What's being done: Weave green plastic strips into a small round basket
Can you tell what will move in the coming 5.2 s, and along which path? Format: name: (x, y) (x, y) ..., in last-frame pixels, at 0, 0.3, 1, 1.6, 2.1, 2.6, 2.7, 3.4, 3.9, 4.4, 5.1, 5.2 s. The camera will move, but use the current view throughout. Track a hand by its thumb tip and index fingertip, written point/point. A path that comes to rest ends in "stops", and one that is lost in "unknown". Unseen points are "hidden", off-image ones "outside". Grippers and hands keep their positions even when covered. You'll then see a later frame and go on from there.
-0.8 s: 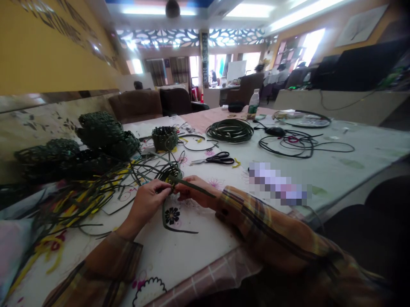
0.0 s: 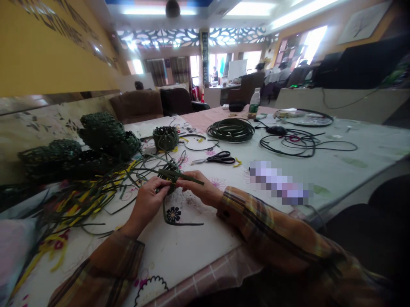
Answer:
right hand: (176, 182)/(177, 187) (175, 182)/(177, 186) (175, 180)/(178, 185) (172, 189)/(174, 193) (166, 192)/(173, 189) (177, 183)/(180, 188) (177, 183)/(180, 188) (178, 181)/(183, 186) (178, 181)/(183, 187) (172, 185)/(175, 189) (173, 190)/(175, 191) (173, 191)/(176, 191)

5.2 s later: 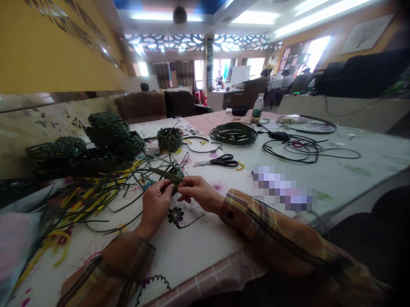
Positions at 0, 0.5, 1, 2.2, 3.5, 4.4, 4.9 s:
right hand: (177, 191)/(181, 191) (181, 189)/(179, 186) (183, 182)/(182, 187) (184, 191)/(177, 194) (186, 186)/(181, 188) (184, 179)/(185, 181) (182, 177)/(181, 181)

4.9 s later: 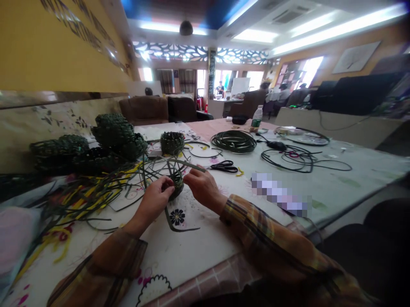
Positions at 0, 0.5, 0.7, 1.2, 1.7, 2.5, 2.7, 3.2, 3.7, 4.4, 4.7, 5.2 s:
unfinished green woven basket with loose strips: (175, 182) (169, 190) (165, 191) (166, 186) (170, 185) (173, 185) (172, 185) (171, 182) (161, 180) (170, 188) (169, 189) (163, 182)
left hand: (176, 188)/(174, 188) (173, 186)/(169, 185) (170, 186)/(167, 185) (166, 188)/(166, 188) (170, 190)/(168, 191) (174, 196)/(171, 196) (173, 196)/(171, 197) (177, 195)/(174, 197) (167, 187)/(166, 191) (173, 185)/(168, 190) (171, 183)/(166, 189) (165, 180)/(164, 185)
right hand: (185, 179)/(184, 183) (181, 183)/(176, 186) (178, 185)/(172, 185) (171, 188)/(174, 192) (175, 186)/(182, 188) (179, 187)/(178, 193) (177, 187)/(177, 192) (177, 187)/(176, 192) (171, 194)/(171, 197) (176, 186)/(170, 189) (176, 186)/(172, 189) (172, 196)/(159, 191)

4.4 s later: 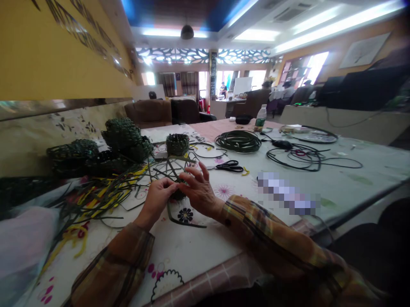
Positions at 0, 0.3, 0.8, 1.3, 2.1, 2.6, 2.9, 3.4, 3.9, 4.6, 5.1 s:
unfinished green woven basket with loose strips: (179, 187) (178, 188) (172, 181) (171, 179) (180, 183) (182, 183) (182, 181) (183, 180) (180, 179) (171, 174) (169, 173)
left hand: (182, 184)/(176, 189) (180, 182)/(175, 188) (173, 179)/(172, 184) (172, 178)/(170, 184) (183, 182)/(178, 188) (183, 183)/(179, 188) (187, 185)/(182, 190) (189, 188)/(185, 193) (183, 186)/(178, 184) (183, 189)/(181, 183) (181, 188)/(181, 181)
right hand: (184, 185)/(179, 188) (185, 185)/(180, 188) (181, 194)/(169, 190) (181, 187)/(183, 188) (184, 187)/(188, 192) (185, 185)/(190, 189) (187, 184)/(193, 189) (189, 184)/(196, 189) (186, 182)/(191, 184) (186, 178)/(185, 189) (187, 181)/(183, 188)

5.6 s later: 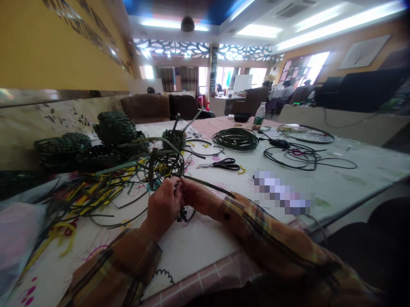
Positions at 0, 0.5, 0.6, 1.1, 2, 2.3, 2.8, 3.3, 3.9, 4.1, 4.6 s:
unfinished green woven basket with loose strips: (167, 168) (169, 171) (169, 171) (169, 174) (176, 176) (176, 175) (175, 177) stops
left hand: (180, 187)/(180, 180) (176, 189)/(179, 185) (176, 189)/(179, 186) (177, 187)/(178, 187) (160, 174)/(155, 167) (165, 179)/(158, 169) (160, 179)/(157, 170) (163, 179)/(162, 175) (163, 179)/(162, 175) (163, 179)/(162, 175) (162, 191)/(166, 185)
right hand: (179, 178)/(177, 188) (178, 189)/(180, 194) (177, 190)/(181, 195) (185, 189)/(184, 193) (188, 195)/(193, 196) (207, 177)/(205, 186) (195, 168)/(193, 171) (187, 183)/(185, 179) (186, 189)/(185, 188) (182, 187)/(186, 189) (183, 188)/(189, 190)

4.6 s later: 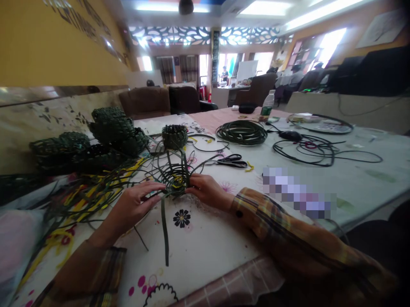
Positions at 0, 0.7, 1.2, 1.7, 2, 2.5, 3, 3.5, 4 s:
unfinished green woven basket with loose strips: (175, 180) (172, 185) (172, 185) (174, 188) (175, 187) (176, 185) (177, 182) (178, 185) (175, 191)
left hand: (161, 196)/(166, 189) (160, 204)/(168, 203) (160, 205)/(169, 204) (164, 203)/(170, 207) (162, 202)/(168, 203) (161, 204)/(174, 205) (165, 197)/(167, 198) (167, 197)/(169, 197) (166, 202)/(170, 203)
right hand: (185, 190)/(191, 192) (184, 195)/(190, 198) (184, 198)/(189, 203) (187, 207)/(188, 210) (183, 210)/(184, 209) (184, 208)/(184, 209) (190, 199)/(189, 204) (186, 193)/(187, 194) (189, 196)/(185, 202)

